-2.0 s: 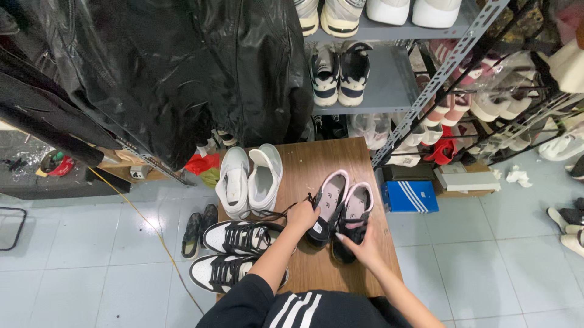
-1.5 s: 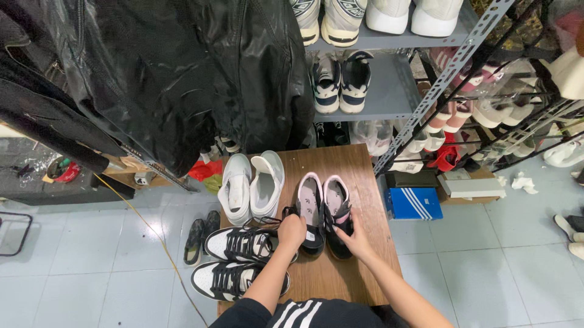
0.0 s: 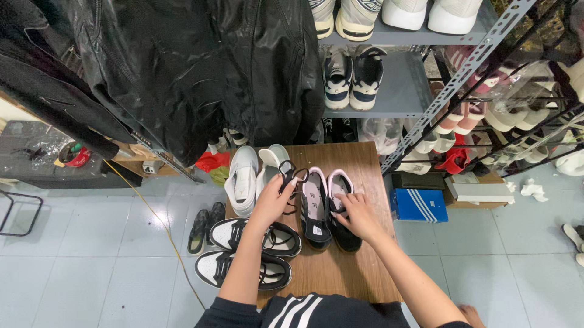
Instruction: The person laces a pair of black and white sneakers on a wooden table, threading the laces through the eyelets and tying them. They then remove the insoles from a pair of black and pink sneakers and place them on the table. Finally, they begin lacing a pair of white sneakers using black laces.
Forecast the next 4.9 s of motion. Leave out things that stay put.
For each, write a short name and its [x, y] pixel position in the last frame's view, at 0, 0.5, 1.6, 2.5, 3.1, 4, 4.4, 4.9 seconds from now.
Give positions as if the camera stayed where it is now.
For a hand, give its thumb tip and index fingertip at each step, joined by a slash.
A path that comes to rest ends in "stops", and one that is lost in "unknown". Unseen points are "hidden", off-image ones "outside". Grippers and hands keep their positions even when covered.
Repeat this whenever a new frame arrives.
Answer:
black shoelace: [292, 180] [295, 201] [295, 195] [318, 183] [387, 179] [337, 248] [330, 246] [335, 203]
black shoelace: hidden hidden [304, 204] [302, 223] [302, 223] [302, 223] [295, 213] [337, 212]
left hand: [293, 183]/[294, 181] [295, 207]/[290, 201] [272, 206]/[279, 203] [242, 238]/[246, 236] [222, 205]/[236, 201] [324, 248]/[308, 221] [292, 216]/[288, 206] [334, 189]/[335, 184]
right hand: [338, 216]/[339, 198] [333, 213]/[337, 201] [324, 184]/[308, 184] [400, 131]/[404, 155] [539, 111]/[513, 134] [366, 226]/[368, 210] [358, 212]/[353, 202] [342, 227]/[341, 201]

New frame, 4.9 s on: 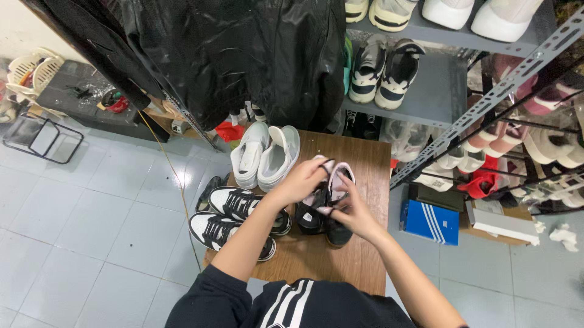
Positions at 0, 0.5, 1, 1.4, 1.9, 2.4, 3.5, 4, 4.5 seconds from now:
black and pink sneaker with white tongue label: [312, 205] [312, 205] [312, 205] [312, 205] [312, 205] [312, 205] [312, 205] [312, 205] [302, 172]
black sneaker with pink stripes: [340, 206] [340, 206] [340, 206] [340, 206] [340, 206] [340, 206] [340, 206] [340, 206] [322, 176]
black shoelace: [327, 187] [336, 163] [295, 205] [312, 169] stops
black shoelace: [319, 191] [323, 172] [290, 221] [317, 167] stops
cream-white sneaker with black tongue label: hidden hidden hidden hidden hidden hidden [318, 205] [311, 198] [273, 188]
long flat black shoelace: hidden hidden hidden hidden hidden hidden [305, 235] [301, 230] [269, 220]
left hand: [326, 171]/[330, 167] [313, 153]/[316, 146] [296, 215]/[298, 198] [319, 209]/[317, 200] [323, 138]/[318, 128] [334, 133]/[323, 122] [296, 220]/[304, 192] [290, 216]/[296, 190] [255, 209]/[256, 186]
right hand: [329, 212]/[336, 187] [348, 165]/[349, 158] [314, 222]/[307, 207] [318, 221]/[317, 205] [364, 150]/[351, 151] [356, 137]/[346, 133] [335, 214]/[340, 198] [348, 208]/[340, 192] [300, 203]/[312, 181]

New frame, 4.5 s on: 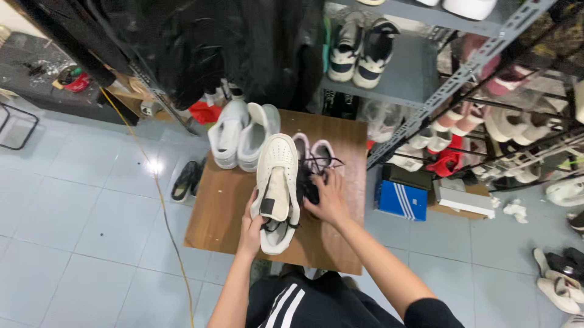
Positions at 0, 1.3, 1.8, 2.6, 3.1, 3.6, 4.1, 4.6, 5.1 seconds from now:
black and pink sneaker with white tongue label: [302, 169] [330, 163] stops
black sneaker with pink stripes: [322, 169] [358, 166] stops
cream-white sneaker with black tongue label: [277, 191] [317, 235] [317, 221] [303, 220] stops
long flat black shoelace: [278, 224] [292, 227] [289, 178] [243, 216] [254, 235] [290, 176] [333, 212] [300, 225] [281, 238]
left hand: [262, 216]/[257, 192] [296, 220]/[312, 212] [281, 146]/[289, 139] [243, 94]/[255, 84] [220, 166]/[232, 143] [181, 156]/[191, 138] [295, 211]/[292, 179] [243, 221]/[249, 222] [266, 227]/[265, 218]
right hand: [305, 200]/[313, 175] [345, 227]/[342, 221] [343, 239]/[337, 240] [280, 210]/[278, 204] [318, 213]/[315, 204] [379, 197]/[375, 199] [397, 205]/[401, 213] [363, 222]/[359, 231] [346, 224]/[347, 227]

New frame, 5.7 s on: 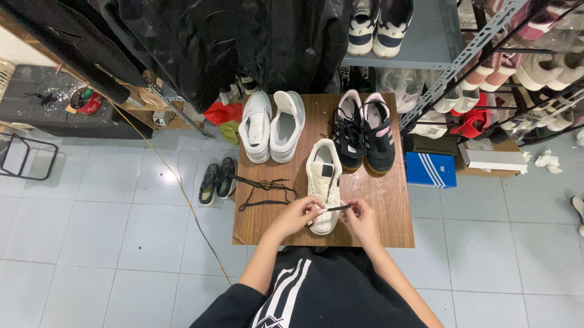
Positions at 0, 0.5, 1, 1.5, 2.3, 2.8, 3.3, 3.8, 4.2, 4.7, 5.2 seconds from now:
left hand: [322, 213]/[321, 209] [323, 207]/[328, 201] [324, 204]/[327, 203] [324, 203]/[328, 200] [327, 200]/[327, 197] [328, 200]/[327, 194] [324, 200]/[326, 193] [327, 196]/[324, 189] [321, 182]/[320, 174] [335, 227]/[325, 183] [333, 229]/[328, 187]
right hand: [347, 208]/[346, 204] [340, 203]/[342, 201] [336, 205]/[341, 198] [339, 207]/[330, 190] [334, 204]/[337, 188] [335, 207]/[340, 190] [337, 201]/[339, 189] [339, 213]/[342, 192] [328, 198]/[335, 191] [334, 193]/[330, 188] [421, 88]/[412, 93]

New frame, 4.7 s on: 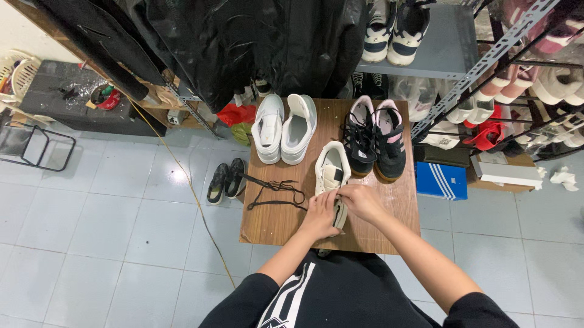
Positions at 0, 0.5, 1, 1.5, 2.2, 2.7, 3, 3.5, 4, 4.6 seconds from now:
long flat black shoelace: [283, 196] [293, 197] [293, 203] [294, 200] [368, 208] [348, 229] [354, 229] [344, 227] stops
left hand: [341, 233]/[334, 188] [339, 234]/[336, 192] [309, 226]/[303, 224] [323, 231]/[322, 217] [273, 190]/[271, 189] [292, 188]/[299, 184] [313, 192]/[316, 190] [316, 237]/[315, 203] [318, 211]/[314, 213] [316, 210]/[313, 211]
right hand: [342, 198]/[338, 193] [435, 97]/[425, 102] [352, 192]/[348, 180] [333, 218]/[334, 213] [557, 214]/[538, 219] [394, 204]/[390, 191] [325, 226]/[319, 207] [334, 212]/[329, 205] [333, 208]/[329, 200] [328, 209]/[328, 204]

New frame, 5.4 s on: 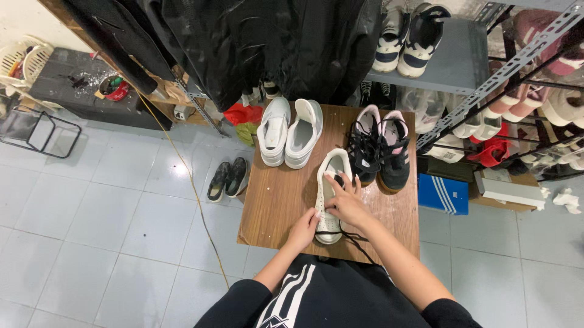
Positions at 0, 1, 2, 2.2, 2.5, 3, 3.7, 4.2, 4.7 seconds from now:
long flat black shoelace: [347, 234] [346, 228] [340, 223] [339, 223] [338, 221] [343, 222] [346, 224] [352, 227] [350, 229]
left hand: [319, 215]/[319, 215] [323, 203]/[316, 214] [320, 136]/[337, 144] [308, 135]/[323, 136] [298, 133]/[314, 136] [325, 148]/[341, 150] [349, 183]/[355, 185] [355, 207]/[361, 207] [352, 202]/[352, 199]
right hand: [331, 215]/[329, 211] [351, 187]/[353, 189] [392, 153]/[394, 155] [393, 146]/[389, 150] [390, 146]/[389, 148] [402, 124]/[395, 118] [362, 190]/[368, 176] [364, 196]/[359, 192] [365, 194]/[356, 191]

